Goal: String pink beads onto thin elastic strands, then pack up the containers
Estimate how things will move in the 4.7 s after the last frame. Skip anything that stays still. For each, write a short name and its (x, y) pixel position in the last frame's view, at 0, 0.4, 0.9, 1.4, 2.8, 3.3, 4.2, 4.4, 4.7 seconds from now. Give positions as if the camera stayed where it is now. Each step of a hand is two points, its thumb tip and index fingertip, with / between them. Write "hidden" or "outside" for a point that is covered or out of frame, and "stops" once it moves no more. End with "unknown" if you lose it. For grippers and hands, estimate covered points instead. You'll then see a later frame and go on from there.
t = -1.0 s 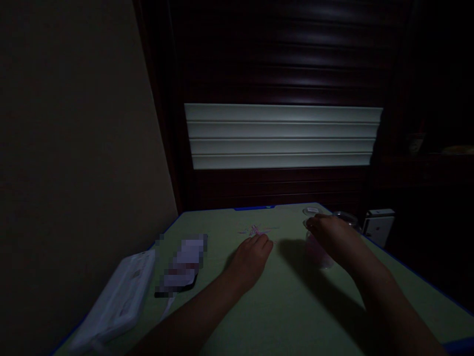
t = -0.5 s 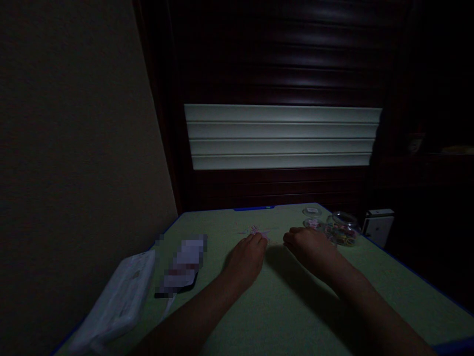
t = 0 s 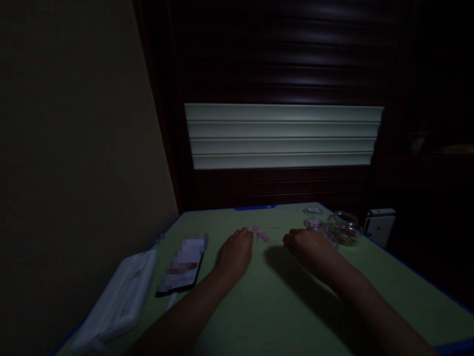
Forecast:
left hand: (251, 240)/(252, 245) (257, 242)/(255, 246) (259, 241)/(256, 243) (255, 239)/(256, 244) (252, 241)/(257, 241) (258, 242)/(265, 241) (271, 247)/(275, 246) stops

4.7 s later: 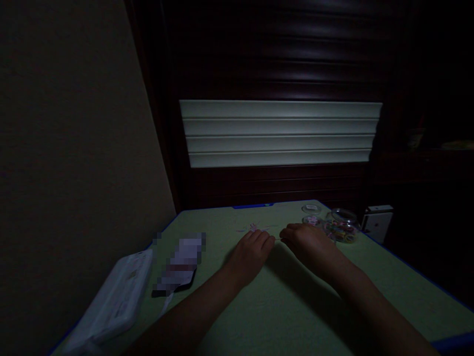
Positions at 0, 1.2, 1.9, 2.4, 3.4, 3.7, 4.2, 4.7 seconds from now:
thin strand with pink beads: (278, 241) (314, 228) (312, 230) hidden hidden hidden hidden hidden
left hand: (268, 245)/(272, 245) (265, 245)/(269, 243) (265, 245)/(270, 243) (263, 242)/(266, 241) (260, 241)/(260, 244) (258, 239)/(260, 240) (257, 240)/(262, 240) (258, 239)/(259, 243)
right hand: (289, 238)/(287, 244) (321, 227)/(322, 236) (320, 230)/(314, 232) (296, 233)/(296, 239) (288, 244)/(287, 248) stops

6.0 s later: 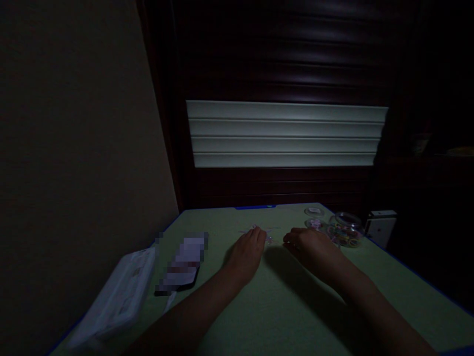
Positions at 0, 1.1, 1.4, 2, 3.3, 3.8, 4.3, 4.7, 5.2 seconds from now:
thin strand with pink beads: hidden (279, 244) (279, 244) (278, 244) (309, 227) (320, 232) (316, 230) hidden hidden
left hand: (257, 243)/(265, 241) (268, 248)/(274, 247) (273, 251)/(274, 248) (270, 249)/(271, 251) (270, 248)/(270, 249) (268, 249)/(269, 249) (271, 249)/(270, 250) (269, 249)/(272, 249) (268, 252)/(271, 252)
right hand: (290, 244)/(292, 251) (288, 242)/(289, 250) (292, 244)/(291, 251) (288, 244)/(290, 252) (318, 228)/(317, 238) (329, 232)/(328, 241) (322, 229)/(314, 231) (291, 244)/(284, 245) (285, 250)/(280, 251)

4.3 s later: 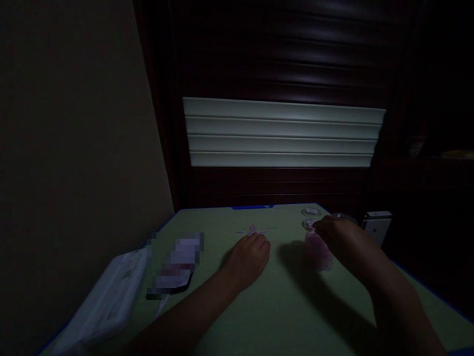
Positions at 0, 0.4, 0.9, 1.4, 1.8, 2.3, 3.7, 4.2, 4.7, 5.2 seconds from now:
thin strand with pink beads: hidden hidden (276, 248) (274, 248) (276, 246) (302, 231) hidden hidden hidden hidden
left hand: (267, 250)/(267, 252) (265, 250)/(268, 251) (264, 253)/(267, 253) (267, 255)/(268, 257) (267, 254)/(268, 257) (269, 253)/(268, 255) (264, 248)/(266, 249) (258, 243)/(258, 247) (253, 241)/(254, 245) (257, 241)/(259, 242)
right hand: (319, 230)/(310, 233) (287, 245)/(281, 247) (281, 251)/(277, 253) (281, 247)/(281, 255) (285, 244)/(286, 253) (308, 229)/(306, 237) (311, 231)/(303, 232) (288, 242)/(285, 250) (287, 245)/(285, 252) (285, 246)/(284, 255)

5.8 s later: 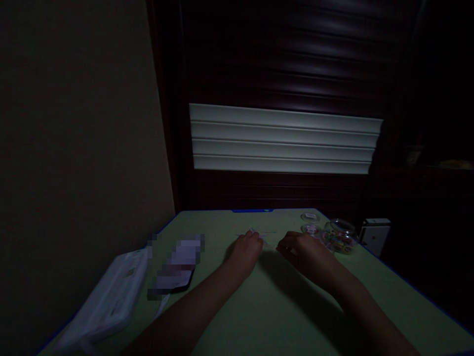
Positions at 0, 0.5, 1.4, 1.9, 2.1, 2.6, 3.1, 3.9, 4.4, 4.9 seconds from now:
thin strand with pink beads: hidden hidden (279, 246) (275, 247) (275, 247) (282, 241) (319, 235) (323, 239) hidden hidden
left hand: (257, 246)/(261, 247) (256, 244)/(258, 246) (268, 256)/(277, 251) (268, 254)/(277, 251) (265, 251)/(273, 249) (269, 251)/(274, 250) (269, 253)/(274, 251) (268, 253)/(274, 253) (262, 246)/(267, 247) (257, 246)/(261, 248)
right hand: (286, 250)/(284, 259) (287, 250)/(285, 259) (283, 253)/(272, 246) (284, 250)/(277, 255) (287, 248)/(279, 253) (295, 245)/(290, 252) (327, 234)/(328, 246) (333, 241)/(327, 246) (294, 240)/(295, 248) (280, 257)/(278, 263)

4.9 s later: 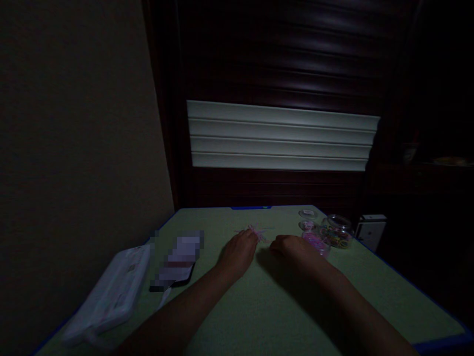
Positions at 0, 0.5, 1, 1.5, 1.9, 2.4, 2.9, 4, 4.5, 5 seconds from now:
thin strand with pink beads: hidden hidden hidden hidden hidden (266, 236) (272, 235) (271, 238) (273, 235) (301, 228)
right hand: (278, 252)/(276, 258) (277, 251)/(275, 258) (279, 249)/(277, 257) (281, 249)/(279, 257) (282, 248)/(280, 257) (281, 242)/(276, 247) (277, 237)/(274, 237) (279, 238)/(276, 243) (283, 236)/(278, 240) (307, 226)/(302, 231)

